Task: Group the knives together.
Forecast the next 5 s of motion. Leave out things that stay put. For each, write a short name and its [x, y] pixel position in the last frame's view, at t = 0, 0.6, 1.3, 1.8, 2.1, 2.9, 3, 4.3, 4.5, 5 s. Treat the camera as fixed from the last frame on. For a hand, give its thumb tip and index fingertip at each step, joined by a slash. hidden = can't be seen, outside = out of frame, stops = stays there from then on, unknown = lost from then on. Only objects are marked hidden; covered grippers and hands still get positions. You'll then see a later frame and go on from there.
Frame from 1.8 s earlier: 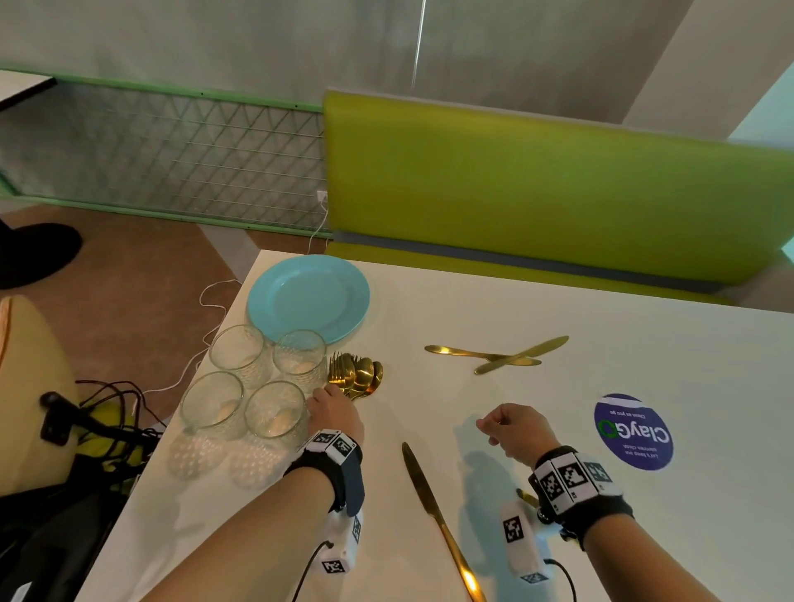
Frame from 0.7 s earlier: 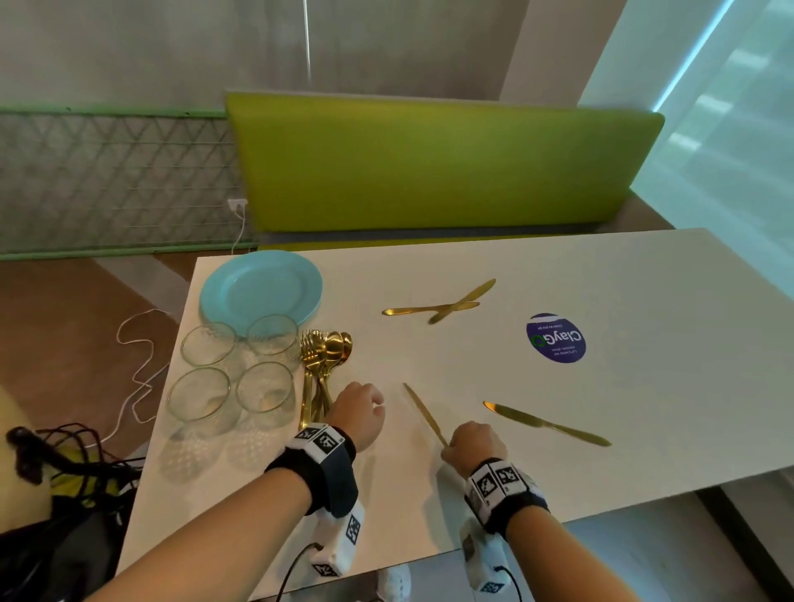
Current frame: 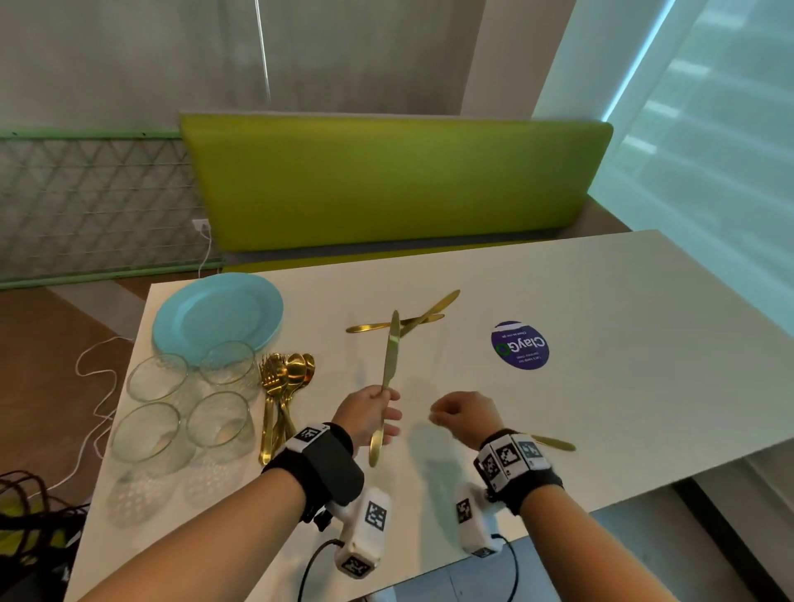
gold knife: [386, 389] [397, 375] [403, 328] [352, 312] [342, 312] [351, 314] [351, 315] [319, 340] [330, 343] [332, 362]
gold knife: [546, 441] [514, 435] [418, 316] [363, 296] [352, 295] [359, 300] [358, 302] [325, 332] [337, 336] [338, 359]
gold knife: [428, 314] [428, 314] [428, 314] [428, 315] [417, 315] [386, 314] [372, 320] [327, 346] [340, 349] [342, 367]
gold knife: [391, 324] [391, 324] [391, 324] [391, 324] [391, 324] [391, 324] [391, 324] [413, 341] [397, 340] [342, 365]
left hand: [385, 389]/[399, 397] [397, 378]/[410, 387] [402, 333]/[417, 338] [351, 319]/[366, 323] [340, 318]/[356, 322] [354, 318]/[366, 321] [355, 317]/[368, 321] [330, 343]/[336, 346] [342, 345]/[348, 350] [339, 367]/[351, 364]
right hand: [431, 411]/[429, 409] [533, 437]/[531, 439] [411, 338]/[407, 343] [410, 314]/[411, 323] unknown

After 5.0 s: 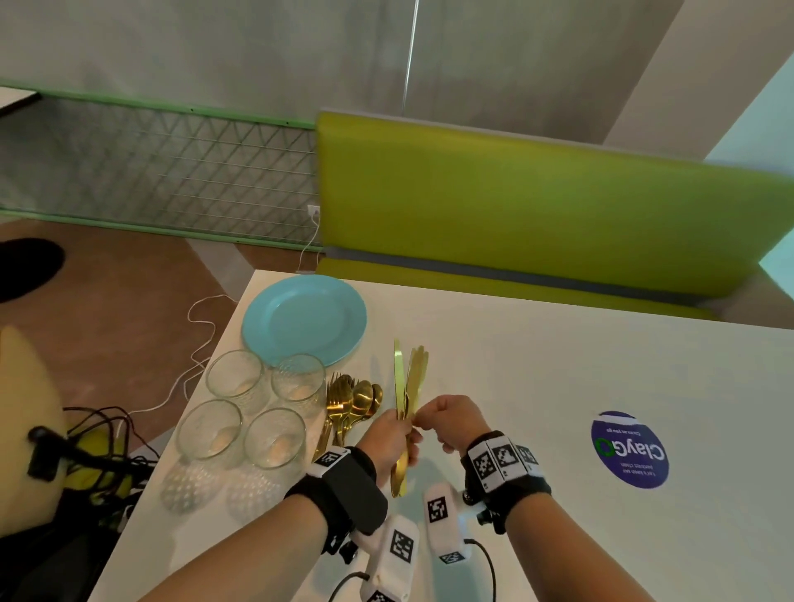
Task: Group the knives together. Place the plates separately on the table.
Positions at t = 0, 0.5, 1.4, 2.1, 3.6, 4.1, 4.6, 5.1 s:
gold knife: [401, 412] [394, 440] [371, 450] [364, 460] hidden hidden hidden hidden
gold knife: [408, 416] [396, 441] [371, 450] [364, 460] hidden hidden hidden hidden
gold knife: [409, 416] [396, 441] [371, 450] [364, 460] hidden hidden hidden hidden
gold knife: [411, 417] [397, 443] [370, 450] [364, 460] hidden hidden hidden hidden
light blue plate: [304, 321] [304, 321] [304, 321] [304, 321] [325, 315] [406, 279] [506, 442] [597, 463]
left hand: [406, 419]/[420, 420] [391, 461]/[372, 420] [334, 435]/[346, 424] [319, 419]/[332, 415] [282, 314]/[295, 305] [288, 296]/[294, 299] [382, 350]/[445, 364] [478, 368]/[521, 386]
right hand: [416, 418]/[418, 423] [397, 444]/[398, 459] [374, 453]/[381, 461] [357, 444]/[377, 452] [359, 322]/[364, 325] [459, 302]/[456, 295] [615, 495]/[596, 472] [724, 526]/[760, 516]

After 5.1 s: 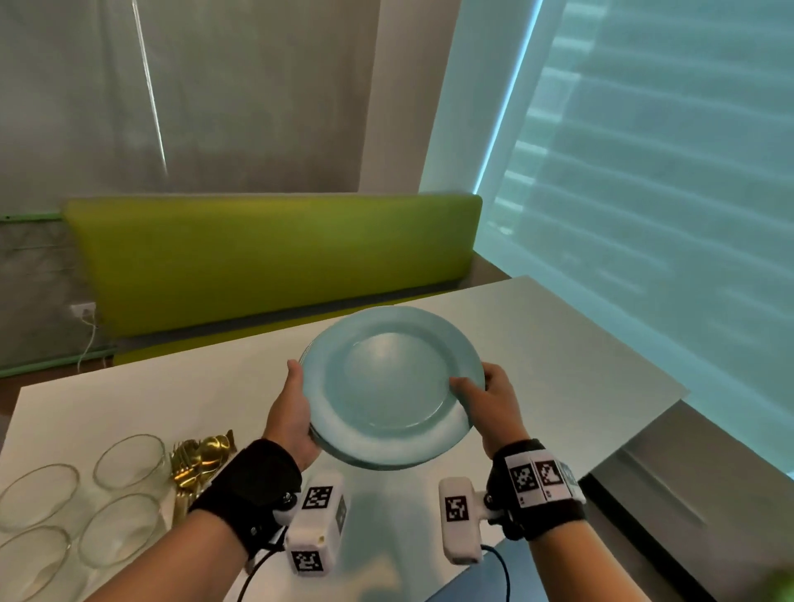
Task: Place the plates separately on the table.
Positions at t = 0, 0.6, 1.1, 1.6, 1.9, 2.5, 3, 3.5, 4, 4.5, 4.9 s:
light blue plate: [392, 385] [550, 378] [545, 427] [538, 429] [543, 425] stops
light blue plate: hidden [395, 343] [413, 351] [420, 354] [430, 368] [386, 426] [427, 467] [413, 506] [400, 497] stops
light blue plate: hidden hidden hidden hidden hidden [360, 402] [290, 382] [303, 399] [322, 394] [372, 363] [417, 319]
left hand: [296, 357]/[333, 360] [363, 322]/[367, 337] [389, 325]/[391, 340] [394, 328]/[397, 342] [393, 338]/[399, 348] [314, 380]/[332, 390] [229, 366]/[240, 375] [236, 378]/[251, 390] [256, 370]/[275, 381] [309, 340]/[322, 346] [307, 320]/[314, 326]
right hand: [452, 379]/[465, 366] [593, 404]/[580, 410] [583, 444]/[583, 451] [574, 456]/[571, 470] [538, 386]/[534, 390] [458, 439]/[454, 433] [479, 509]/[476, 493] [459, 539]/[458, 535] [462, 495]/[471, 495] [427, 364]/[425, 369] [460, 322]/[454, 321]

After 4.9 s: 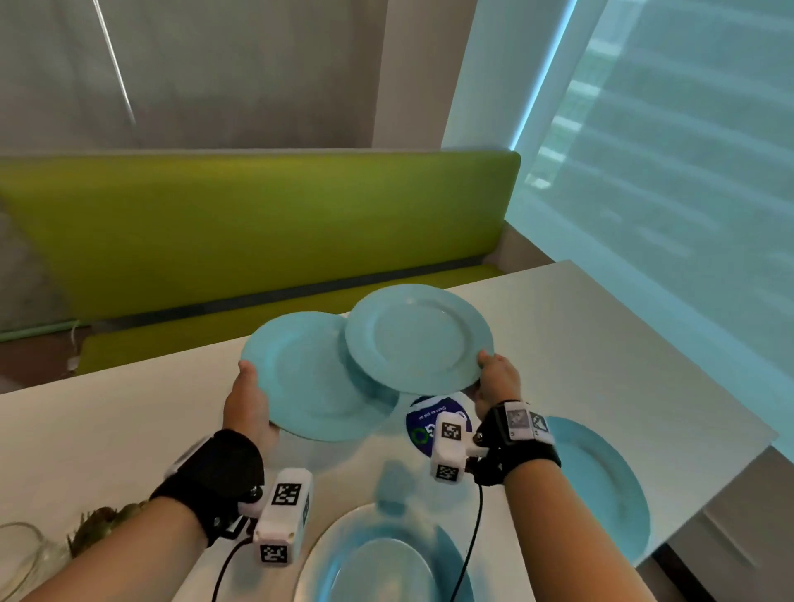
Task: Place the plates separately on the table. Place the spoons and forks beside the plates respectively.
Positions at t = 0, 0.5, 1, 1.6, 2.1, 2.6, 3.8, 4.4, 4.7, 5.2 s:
light blue plate: [419, 339] [459, 342] stops
light blue plate: [319, 376] [316, 359] [324, 360] [322, 379] [313, 383] [306, 385] stops
bunch of gold spoons and forks: [102, 528] [102, 528] [102, 528] [102, 528] [102, 528] [102, 528] [125, 563] [138, 544] [134, 545] [150, 507]
left hand: [252, 358]/[271, 358] [252, 344]/[267, 348] [262, 343]/[277, 348] [245, 355]/[265, 364] [197, 378]/[205, 388] [184, 415]/[197, 422] outside [127, 578]/[91, 574] [109, 575]/[84, 581] [116, 541]/[118, 531]
right hand: [477, 355]/[468, 354] [478, 363]/[473, 365] [459, 358]/[467, 370] [384, 373]/[374, 375] [357, 383]/[356, 389] [351, 394]/[375, 391] outside outside outside [240, 559]/[234, 571]

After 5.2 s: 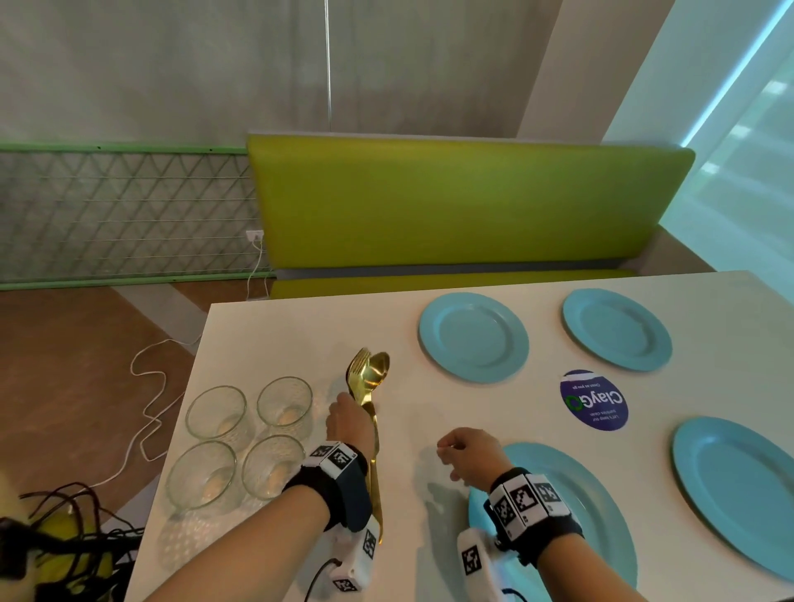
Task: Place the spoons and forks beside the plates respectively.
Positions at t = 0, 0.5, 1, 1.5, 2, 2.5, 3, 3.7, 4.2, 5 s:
bunch of gold spoons and forks: [361, 397] [438, 413] [466, 452] [573, 433] [608, 419] [594, 426] [560, 477] [418, 528] [362, 529] [374, 539]
gold spoon: hidden [452, 386] [534, 433] [651, 517] [631, 521] stops
gold fork: hidden hidden hidden hidden hidden hidden [496, 461] [469, 497] [453, 538] [453, 537]
left hand: [354, 407]/[348, 404] [439, 389]/[442, 392] [456, 415]/[461, 421] [501, 418]/[514, 420] [511, 422]/[525, 429] [518, 422]/[526, 430] [504, 471]/[503, 456] [414, 474]/[411, 465] [387, 472]/[380, 464] [382, 476]/[391, 469]
right hand: [440, 446]/[439, 451] [448, 392]/[438, 400] [531, 434]/[529, 447] [647, 514]/[642, 518] [629, 525]/[631, 525] [625, 478]/[625, 486] [499, 452]/[501, 464] [473, 486]/[475, 502] [467, 531]/[468, 527] [465, 519]/[465, 520]

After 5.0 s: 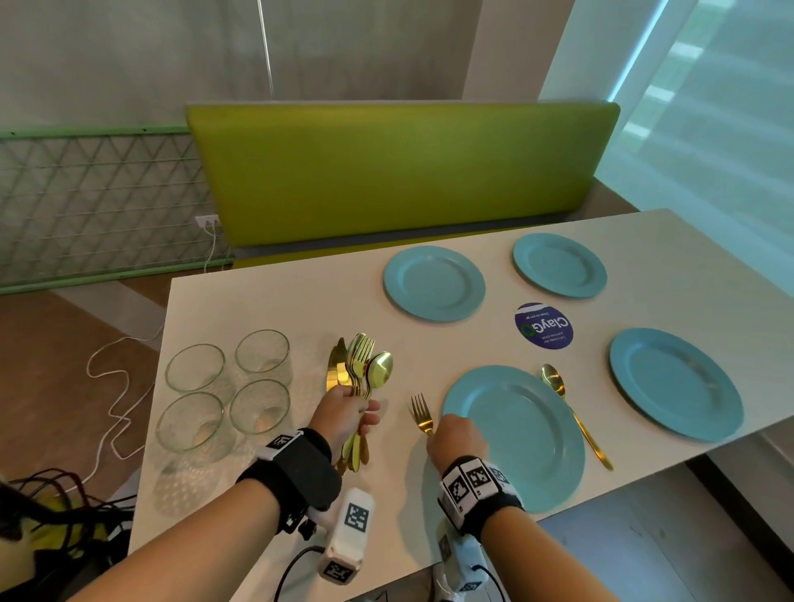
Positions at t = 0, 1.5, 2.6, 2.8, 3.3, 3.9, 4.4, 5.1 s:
bunch of gold spoons and forks: [359, 397] [561, 298] [563, 308] [575, 306] [574, 307] [574, 305] [569, 317] [543, 326]
gold spoon: hidden [711, 322] [727, 352] [729, 354] [735, 357] stops
gold fork: hidden hidden hidden hidden [574, 307] [574, 303] [628, 274] [606, 393]
left hand: [363, 401]/[370, 394] [569, 300]/[564, 293] [572, 311]/[564, 302] [578, 313]/[585, 300] [578, 315]/[583, 305] [579, 311]/[589, 306] [579, 323]/[575, 315] [552, 329]/[548, 322]
right hand: [440, 430]/[440, 432] [700, 325]/[693, 328] [725, 357]/[717, 363] [667, 305]/[662, 309] [580, 299]/[576, 304] [574, 295]/[575, 300] [623, 270]/[629, 274] [613, 387]/[610, 387]

